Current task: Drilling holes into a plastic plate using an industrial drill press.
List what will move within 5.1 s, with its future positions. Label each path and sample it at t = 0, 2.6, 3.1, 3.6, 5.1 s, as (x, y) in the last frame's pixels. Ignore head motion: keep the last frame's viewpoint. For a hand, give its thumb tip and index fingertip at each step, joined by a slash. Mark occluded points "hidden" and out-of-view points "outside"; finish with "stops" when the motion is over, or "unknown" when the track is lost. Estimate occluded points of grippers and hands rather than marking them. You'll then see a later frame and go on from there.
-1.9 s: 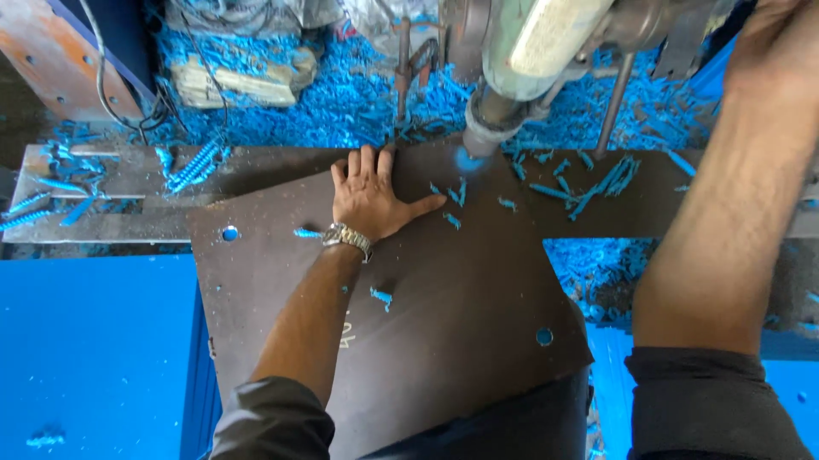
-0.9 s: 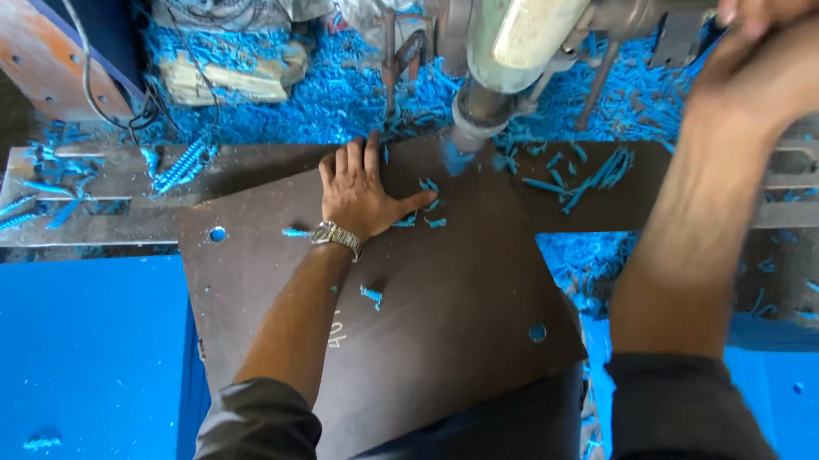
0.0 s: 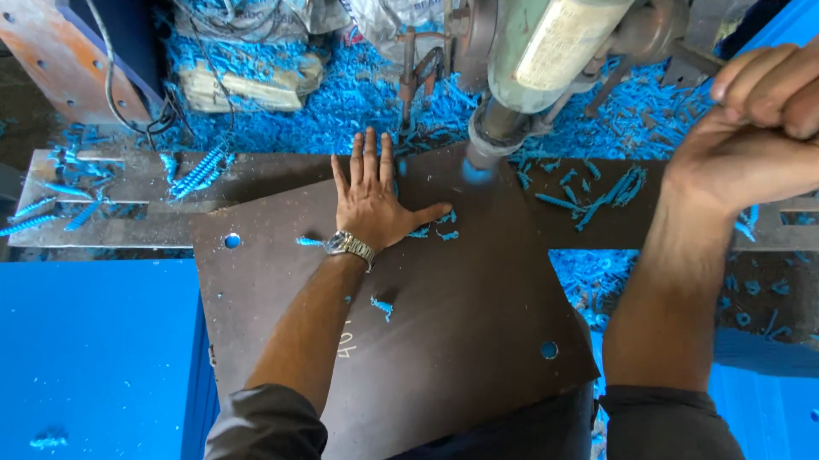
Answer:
drill press feed handle with metal spokes: (688, 56) (706, 77) (710, 63) (713, 50) (702, 58)
right hand: outside/(785, 131) (805, 150)/(782, 181) unknown

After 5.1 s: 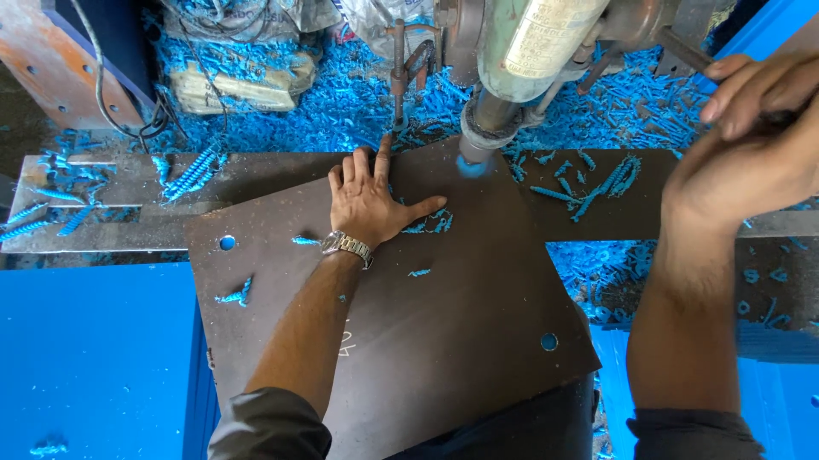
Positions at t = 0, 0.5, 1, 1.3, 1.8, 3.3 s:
brown 40x50 template plate stacked on blue plastic: (392, 319) (394, 320) (398, 321) (402, 323) (409, 379) (424, 388)
drill press feed handle with metal spokes: (685, 51) (690, 38) (659, 71) (641, 90) (648, 87) (634, 97)
left hand: (442, 207)/(382, 132) (444, 206)/(383, 133) (449, 212)/(386, 137) (451, 209)/(388, 151) (469, 261)/(406, 196) (527, 318)/(489, 245)
right hand: outside/(765, 165) outside/(767, 68) unknown

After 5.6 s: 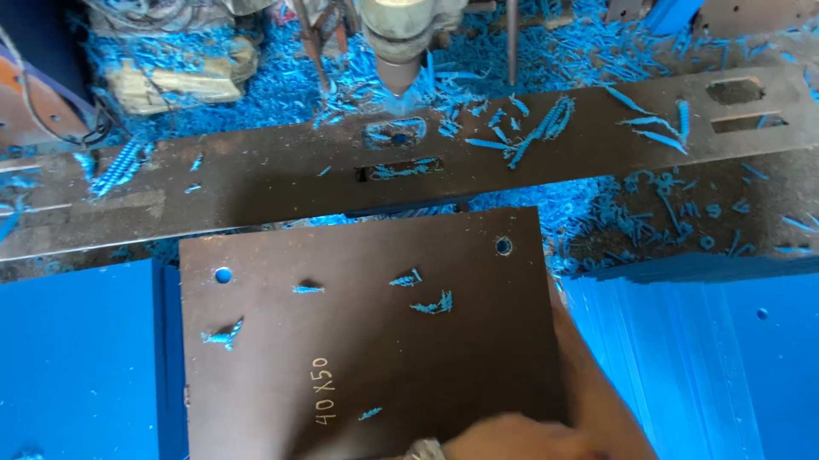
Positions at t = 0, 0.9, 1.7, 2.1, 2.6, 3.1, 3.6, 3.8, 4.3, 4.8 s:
brown 40x50 template plate stacked on blue plastic: (374, 358) (362, 355) (370, 353) (368, 357) (367, 358) (371, 347) (359, 343) (365, 339) (361, 344) (361, 349)
right hand: (509, 249)/(505, 240) (538, 232)/(539, 240) (443, 285)/(448, 213) (425, 303)/(430, 230) (428, 306)/(434, 235) (559, 276)/(555, 263) (508, 269)/(493, 265) (516, 254)/(489, 263) (514, 259)/(500, 266) (517, 261)/(496, 259)

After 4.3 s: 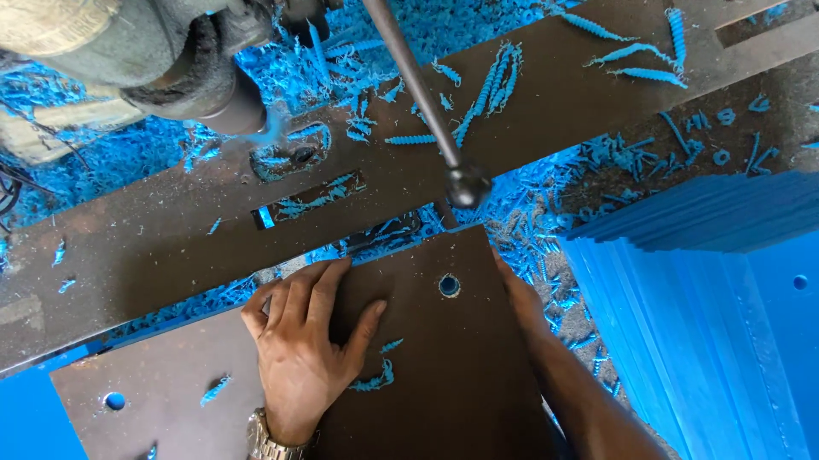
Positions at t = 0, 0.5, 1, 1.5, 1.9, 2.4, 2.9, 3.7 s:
brown 40x50 template plate stacked on blue plastic: (320, 422) (320, 428) (321, 424) (315, 453) (351, 445) (407, 370) (357, 427) (347, 424)
left hand: (376, 307)/(339, 263) (378, 311)/(339, 265) (376, 312)/(338, 266) (377, 326)/(337, 283) (381, 337)/(343, 296) (172, 449)/(97, 444) outside outside
right hand: (499, 256)/(487, 259) (503, 259)/(481, 252) (502, 264)/(481, 260) (516, 275)/(498, 264) (515, 285)/(513, 271) (528, 271)/(535, 252) (538, 251)/(535, 239) (537, 327)/(524, 312)

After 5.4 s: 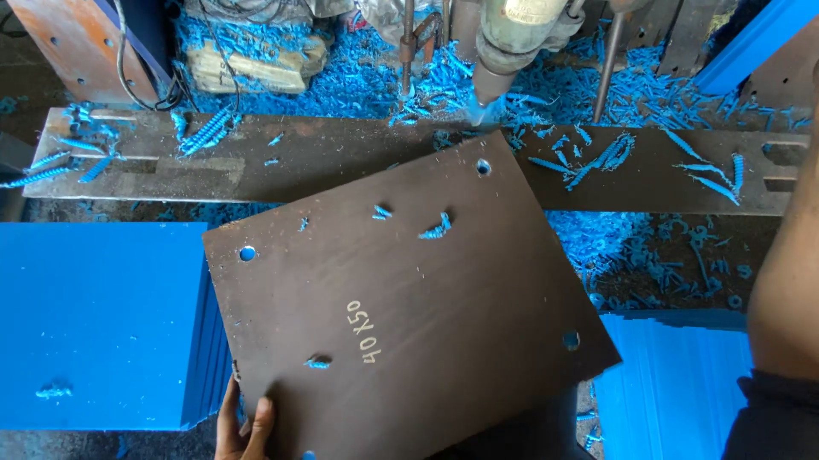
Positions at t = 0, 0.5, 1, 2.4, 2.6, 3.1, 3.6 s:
brown 40x50 template plate stacked on blue plastic: (407, 300) (407, 272) (410, 264) stops
drill press feed handle with metal spokes: hidden hidden (605, 42) (613, 80) (611, 81) (611, 83) (601, 74)
left hand: (266, 402)/(237, 374) (285, 378)/(252, 354) (291, 372)/(258, 350) (322, 258)/(297, 233) (411, 177)/(375, 141) (453, 170)/(400, 123) (451, 170)/(401, 126)

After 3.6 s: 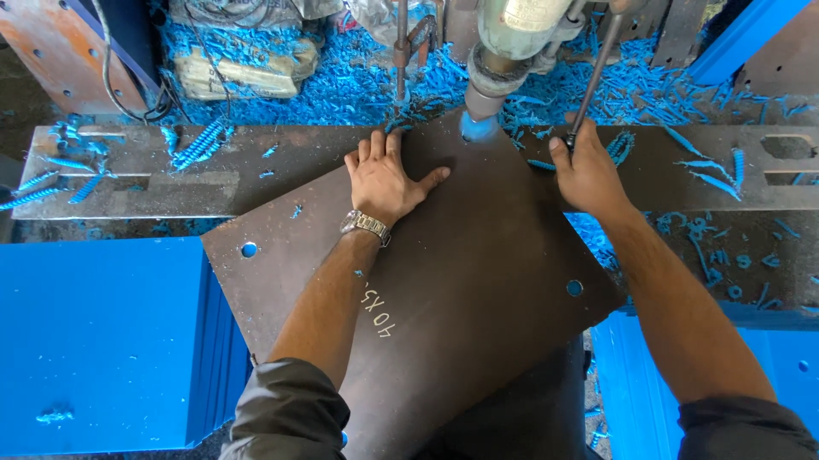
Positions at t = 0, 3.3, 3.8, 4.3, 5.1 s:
drill press feed handle with metal spokes: (598, 74) hidden hidden hidden (657, 9)

